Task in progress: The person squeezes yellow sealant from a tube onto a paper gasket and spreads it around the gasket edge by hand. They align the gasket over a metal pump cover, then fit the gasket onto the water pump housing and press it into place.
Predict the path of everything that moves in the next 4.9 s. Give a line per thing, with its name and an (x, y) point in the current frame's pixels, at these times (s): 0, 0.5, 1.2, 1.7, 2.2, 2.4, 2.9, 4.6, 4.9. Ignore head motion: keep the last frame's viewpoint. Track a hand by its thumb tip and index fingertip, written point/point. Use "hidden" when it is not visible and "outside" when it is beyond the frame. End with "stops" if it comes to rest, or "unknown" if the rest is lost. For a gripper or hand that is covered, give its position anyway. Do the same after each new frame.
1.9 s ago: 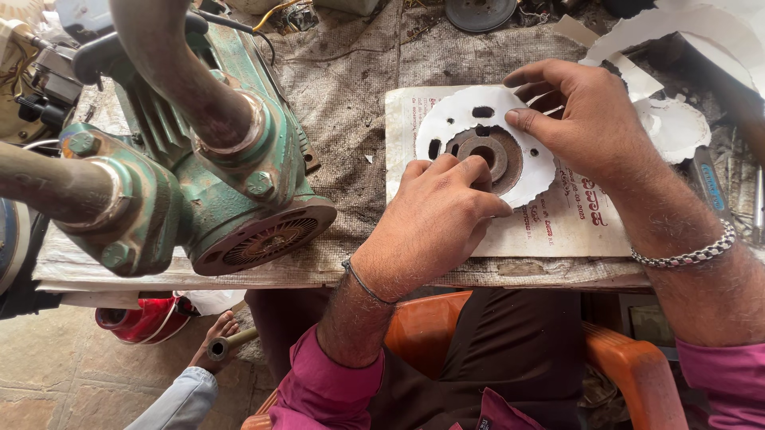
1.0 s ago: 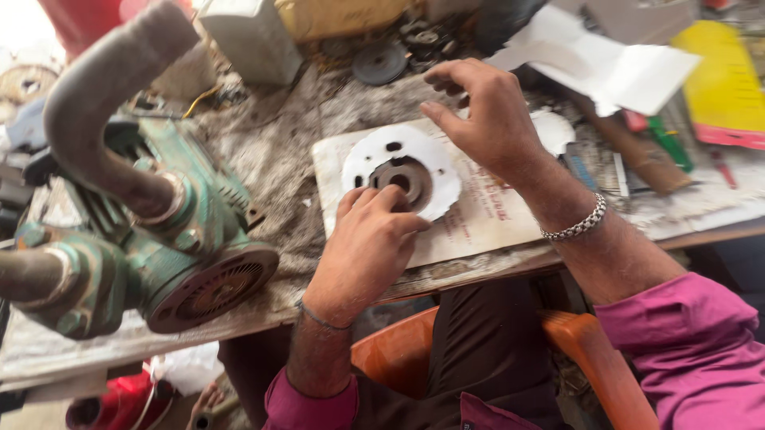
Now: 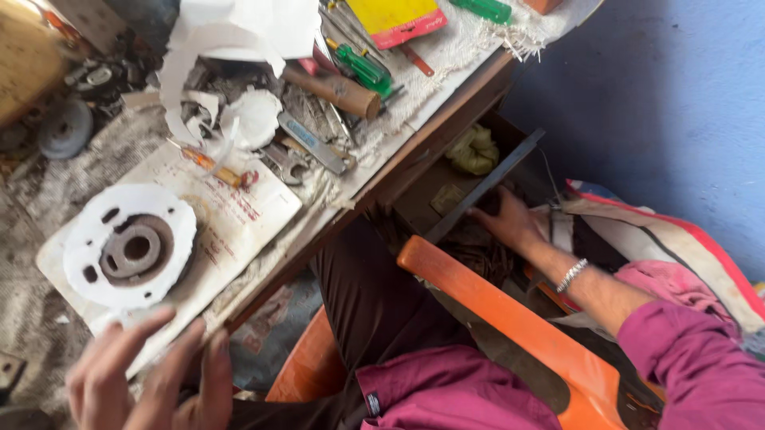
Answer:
yellow and blue sealant tube: hidden hidden hidden hidden (533, 177) (474, 192) (198, 190) (271, 158) (161, 212)
metal drawer full of tools: hidden (461, 196) (481, 209) (486, 225) (486, 225) (486, 225) hidden hidden hidden
left hand: (214, 338)/(194, 327) (222, 359)/(209, 358) (221, 371)/(208, 373) (267, 344)/(253, 341) (329, 311)/(299, 292) (376, 332)/(286, 264) (195, 269)/(136, 235) (220, 233)/(180, 245) (176, 262)/(137, 260)
right hand: (459, 203)/(471, 175) (431, 203)/(450, 165) (467, 252)/(475, 231) (495, 192)/(491, 161) (526, 184)/(526, 182) (479, 174)/(467, 167) (226, 91)/(222, 91) (343, 100)/(340, 74) (335, 109)/(322, 70)

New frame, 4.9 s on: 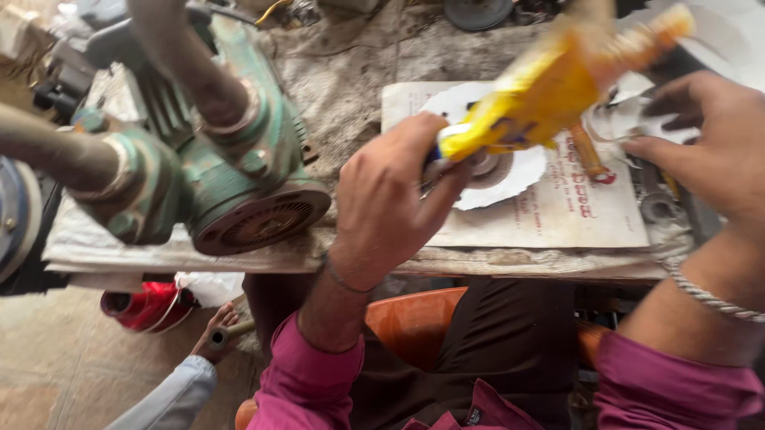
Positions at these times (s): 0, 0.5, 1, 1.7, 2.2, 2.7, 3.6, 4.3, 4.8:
yellow and blue sealant tube: (508, 117) (499, 133) (501, 146) (473, 163) (472, 167) (460, 156) (449, 166) (441, 173) (441, 175)
left hand: (471, 162)/(446, 135) (478, 186)/(464, 113) (475, 191)/(445, 166) (478, 205)/(440, 175) (463, 203)/(445, 171) (476, 206)/(437, 122) (456, 196)/(437, 163) (443, 188)/(428, 167) (447, 194)/(428, 177)
right hand: (634, 139)/(663, 98) (606, 148)/(631, 39) (567, 160)/(598, 68) (560, 195)/(557, 104) (553, 204)/(534, 134) (539, 196)/(536, 130) (531, 224)/(505, 146) (519, 223)/(498, 140) (519, 230)/(497, 147)

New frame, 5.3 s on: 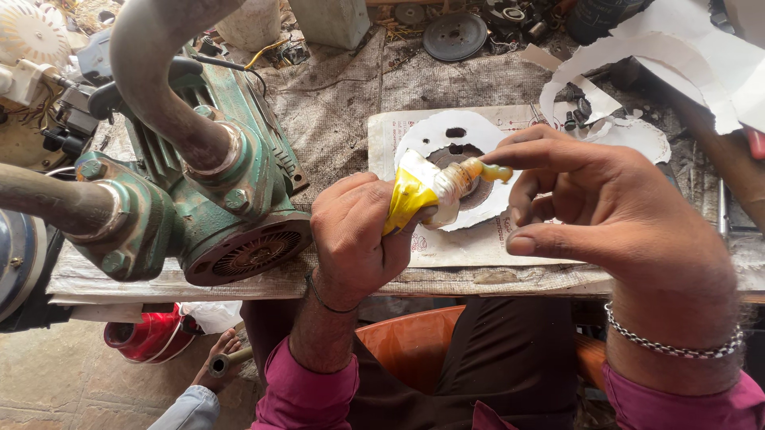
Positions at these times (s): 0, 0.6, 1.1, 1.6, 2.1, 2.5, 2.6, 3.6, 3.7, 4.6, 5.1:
white paper gasket: (459, 161) (459, 161) (459, 161) (456, 175) (455, 178) (451, 176) (452, 178) (456, 174) stops
yellow and blue sealant tube: (415, 195) (410, 19) (387, 70) stops
left hand: (432, 207)/(413, 198) (391, 63)/(386, 20) (413, 133)/(385, 122) (415, 169)/(389, 127) (432, 199)/(409, 149) (429, 191)/(414, 146) (425, 189)/(412, 146) (428, 191)/(414, 149) (450, 205)/(432, 162) (461, 250)/(461, 226) (455, 246)/(462, 225)
right hand: (518, 247)/(492, 165) (602, 183)/(612, 83) (583, 168)/(596, 82) (543, 196)/(536, 126) (510, 206)/(503, 142) (540, 194)/(538, 120) (562, 183)/(546, 143) (557, 210)/(521, 181) (553, 211)/(521, 181) (564, 213)/(521, 187) (560, 222)/(518, 212)

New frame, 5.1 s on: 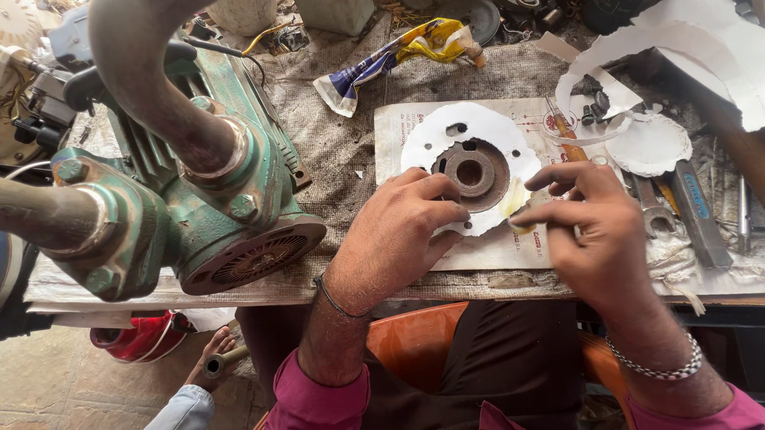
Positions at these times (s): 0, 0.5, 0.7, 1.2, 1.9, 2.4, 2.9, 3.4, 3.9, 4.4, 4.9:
left hand: (455, 242)/(463, 221) (474, 248)/(475, 218) (466, 246)/(468, 220) (467, 239)/(470, 223) (467, 240)/(472, 223) (472, 249)/(473, 211) (469, 240)/(472, 221) (472, 241)/(468, 225) stops
right hand: (563, 218)/(520, 207) (565, 208)/(527, 172) (564, 209)/(523, 177) (563, 216)/(516, 192) (553, 223)/(513, 204) (578, 204)/(543, 173) (557, 213)/(522, 184) (554, 217)/(516, 194) (569, 216)/(527, 194) (567, 216)/(527, 181) (548, 222)/(509, 193)

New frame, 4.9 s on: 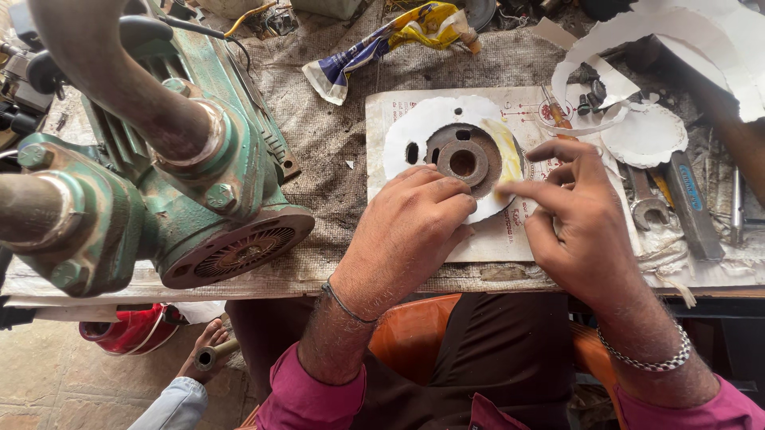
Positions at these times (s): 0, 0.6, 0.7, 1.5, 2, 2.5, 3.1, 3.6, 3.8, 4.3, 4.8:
left hand: (466, 238)/(462, 217) (467, 236)/(463, 217) (468, 237)/(462, 218) (455, 244)/(455, 203) (455, 241)/(458, 208) (456, 242)/(457, 211) (460, 243)/(460, 209) (460, 243)/(458, 210) (459, 243)/(458, 211) (462, 244)/(460, 213) (469, 245)/(465, 216)
right hand: (543, 213)/(504, 184) (552, 206)/(517, 179) (550, 208)/(514, 186) (546, 211)/(508, 181) (540, 216)/(500, 200) (555, 208)/(516, 187) (543, 212)/(505, 182) (549, 210)/(513, 188) (555, 206)/(519, 172) (568, 210)/(524, 178) (575, 203)/(538, 160)

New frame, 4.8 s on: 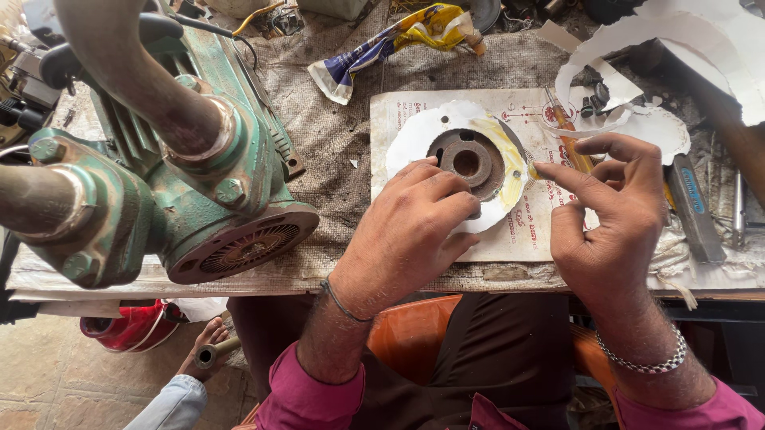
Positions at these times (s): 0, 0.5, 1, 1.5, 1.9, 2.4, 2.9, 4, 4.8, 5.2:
left hand: (471, 246)/(467, 217) (483, 244)/(475, 213) (486, 244)/(475, 212) (485, 249)/(479, 210) (447, 244)/(460, 189) (457, 239)/(461, 189) (463, 246)/(469, 196) (473, 249)/(472, 197) (464, 247)/(469, 190) (464, 245)/(469, 185)
right hand: (577, 205)/(541, 162) (548, 214)/(510, 182) (548, 216)/(508, 196) (546, 213)/(509, 175) (541, 216)/(501, 187) (544, 216)/(506, 189) (550, 217)/(508, 189) (552, 213)/(515, 190) (559, 209)/(525, 178) (555, 214)/(514, 195)

